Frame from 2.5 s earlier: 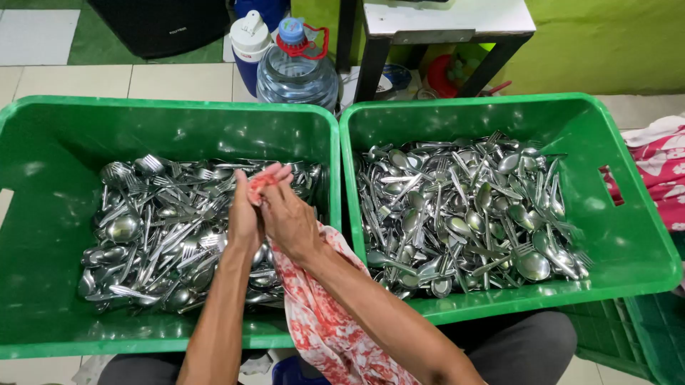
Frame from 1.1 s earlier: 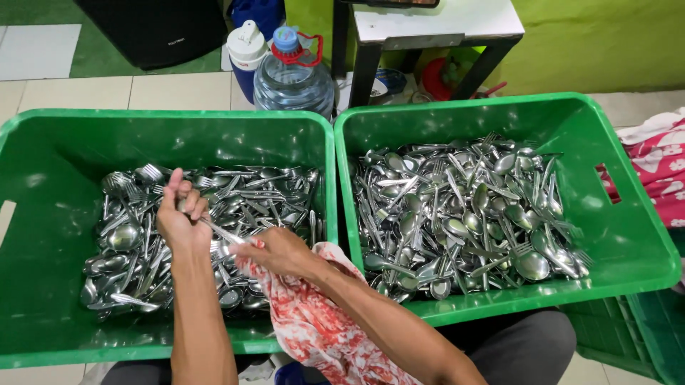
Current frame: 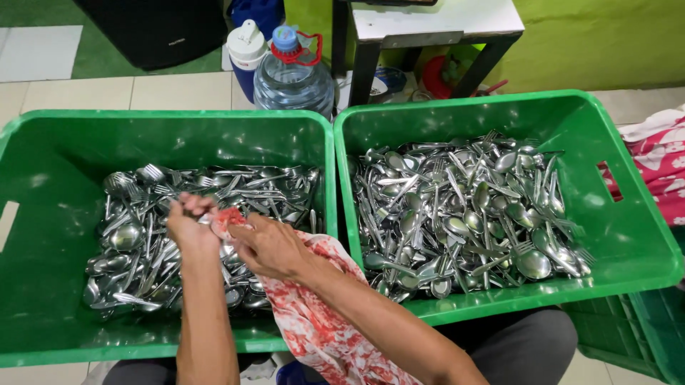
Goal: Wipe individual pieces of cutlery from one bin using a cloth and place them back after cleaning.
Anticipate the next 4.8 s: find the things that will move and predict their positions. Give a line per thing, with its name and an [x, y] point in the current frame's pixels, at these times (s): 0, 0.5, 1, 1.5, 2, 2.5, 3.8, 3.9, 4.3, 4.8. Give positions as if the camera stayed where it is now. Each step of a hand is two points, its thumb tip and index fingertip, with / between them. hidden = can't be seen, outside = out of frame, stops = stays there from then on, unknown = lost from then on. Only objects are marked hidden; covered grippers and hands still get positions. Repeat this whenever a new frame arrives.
red and white patterned cloth: [319, 312] [321, 314] [320, 303] [315, 303] [317, 318] [315, 319] [312, 317] [315, 324] [311, 331] [324, 329]
steel fork: hidden [206, 190] [250, 216] [247, 206] [232, 238] hidden [197, 265] hidden hidden hidden
left hand: [169, 202]/[183, 196] [201, 180]/[214, 171] [245, 219]/[265, 224] [250, 212]/[258, 218] [202, 188]/[216, 180] [195, 189]/[212, 189] [193, 233]/[200, 223] [182, 218]/[176, 208] [319, 198]/[330, 185] [208, 181]/[215, 181]
right hand: [241, 245]/[227, 237] [254, 220]/[270, 223] [286, 186]/[282, 178] [235, 220]/[249, 227] [235, 248]/[249, 259] [239, 247]/[233, 230] [266, 232]/[269, 225] [267, 247]/[267, 244] [258, 257]/[265, 254] [267, 262]/[274, 262]

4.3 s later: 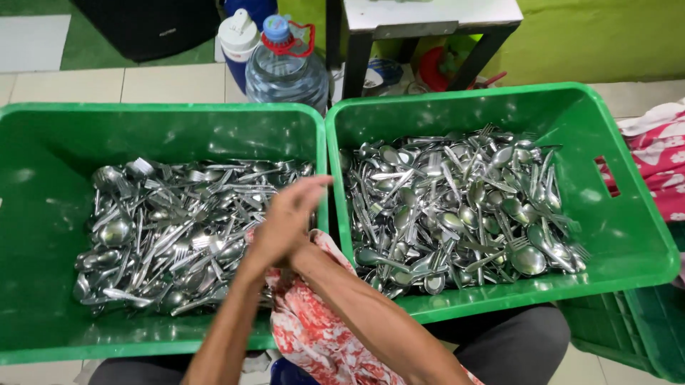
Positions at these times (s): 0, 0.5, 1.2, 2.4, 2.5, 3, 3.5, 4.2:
red and white patterned cloth: [312, 326] [326, 324] [317, 300] [314, 296] [313, 301] [315, 298] stops
steel spoon: hidden hidden hidden hidden hidden [225, 201] [263, 184] [226, 231]
left hand: [320, 192]/[332, 180] [208, 174]/[215, 174] [209, 180]/[203, 176] [156, 147]/[160, 139] [163, 156]/[158, 154] [224, 209]/[230, 217] [238, 207]/[246, 219] [216, 227]/[218, 250]
right hand: [259, 251]/[266, 248] [268, 257]/[275, 257] [268, 254]/[276, 253] [277, 242]/[278, 248] [270, 231]/[272, 241] [263, 201]/[259, 182] [263, 197]/[248, 188] [279, 177]/[268, 163]

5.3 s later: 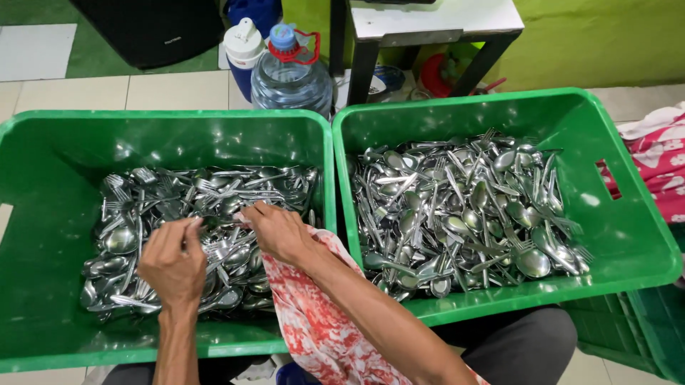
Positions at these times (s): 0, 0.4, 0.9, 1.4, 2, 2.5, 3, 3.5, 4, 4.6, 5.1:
steel spoon: hidden hidden [195, 268] [201, 267] [204, 224] [206, 190] [265, 156] [237, 173] [239, 193] [244, 216] [242, 222]
left hand: [193, 219]/[195, 227] [175, 247]/[181, 238] [191, 257]/[202, 256] [195, 257]/[209, 262] [203, 274]/[205, 272] [183, 239]/[157, 222] [278, 247]/[281, 235] [240, 194]/[247, 185] [233, 208]/[248, 203] [234, 237]/[249, 232] [242, 245]/[249, 239]
right hand: [254, 226]/[248, 219] [273, 217]/[259, 216] [281, 207]/[257, 193] [269, 221]/[231, 196] [242, 245]/[227, 252] [260, 213]/[252, 215] [276, 195]/[277, 199] [258, 210]/[263, 205] [264, 201]/[266, 175] [271, 192]/[260, 180] [261, 204]/[260, 184]

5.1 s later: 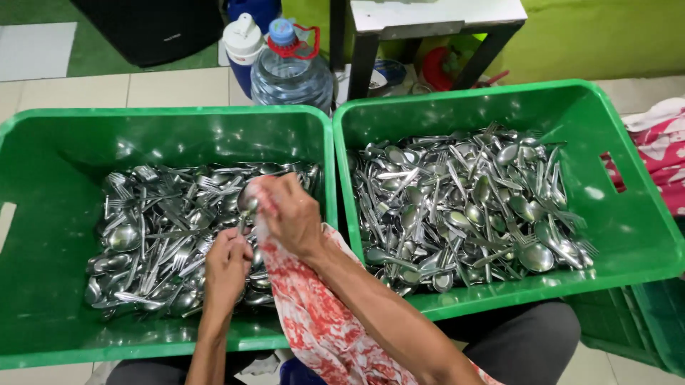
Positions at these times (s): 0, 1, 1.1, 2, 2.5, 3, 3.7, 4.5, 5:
steel spoon: [243, 217] [246, 222] [261, 218] [231, 215] [264, 244] [268, 252] [243, 240] [214, 226] [252, 186]
left hand: [243, 240]/[250, 235] [243, 244]/[261, 249] [254, 242]/[271, 254] [214, 183]/[225, 167] [233, 176]/[278, 171] [245, 188]/[259, 173] [224, 181]/[249, 175] [164, 195]/[177, 185] [245, 197]/[262, 196]
right hand: [263, 199]/[261, 179] [286, 176]/[279, 170] [280, 174]/[251, 187] [242, 234]/[263, 259] [257, 211]/[252, 197] [262, 212]/[260, 202] [249, 204]/[244, 221] [246, 270]/[255, 271] [274, 201]/[268, 184]

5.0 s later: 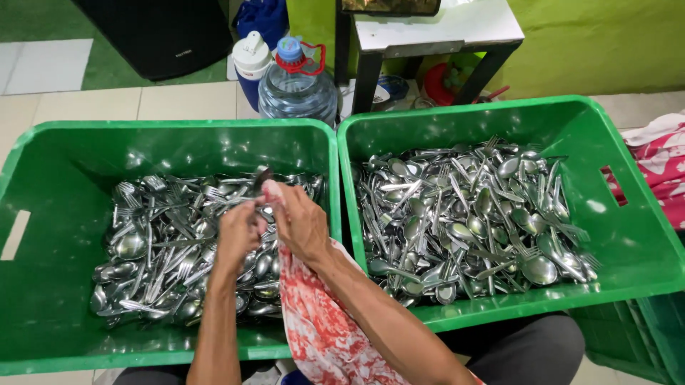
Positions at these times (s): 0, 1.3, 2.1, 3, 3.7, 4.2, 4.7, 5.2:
steel spoon: [256, 192] [271, 213] [232, 229] [258, 215] [230, 222] [212, 226] [273, 251] [282, 242]
left hand: [249, 203]/[266, 202] [273, 223]/[276, 236] [195, 188]/[223, 181] [252, 192]/[265, 200] [236, 192]/[252, 203] [167, 199]/[186, 195] [254, 190]/[289, 186] [266, 193]/[279, 174]
right hand: [277, 207]/[272, 191] [268, 199]/[272, 194] [273, 213]/[270, 222] [266, 230]/[261, 226] [254, 231]/[243, 245] [258, 245]/[258, 258] [271, 215]/[271, 203] [290, 192]/[280, 185]

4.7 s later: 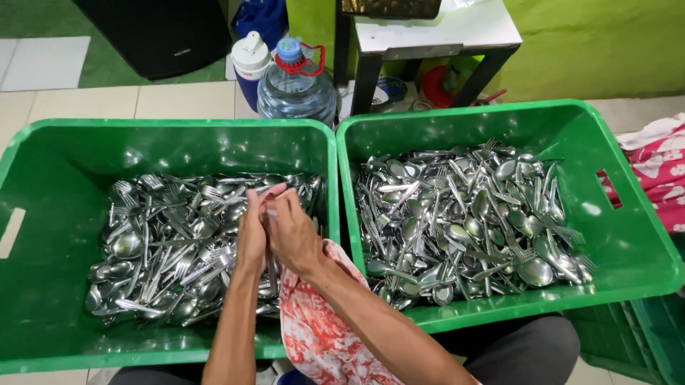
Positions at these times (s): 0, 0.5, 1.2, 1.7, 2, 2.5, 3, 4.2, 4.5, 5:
red and white patterned cloth: [319, 323] [319, 314] [320, 320] [321, 318] [314, 317] [312, 270] [324, 286] [324, 312] [326, 302] [322, 301]
steel spoon: [270, 251] [279, 242] [290, 247] [218, 200] hidden hidden hidden hidden hidden hidden
left hand: [251, 191]/[286, 187] [263, 193]/[276, 175] [270, 193]/[290, 189] [171, 202]/[178, 193] [254, 186]/[235, 175] [244, 202]/[266, 205] [304, 218]/[303, 230] [207, 216]/[208, 213] [198, 217]/[189, 222] [199, 217]/[192, 217]
right hand: [268, 215]/[268, 204] [287, 192]/[277, 186] [277, 208]/[274, 218] [259, 253]/[263, 246] [266, 222]/[262, 214] [315, 162]/[314, 173] [305, 193]/[295, 184] [271, 202]/[272, 188] [278, 200]/[272, 191] [276, 207]/[271, 195]

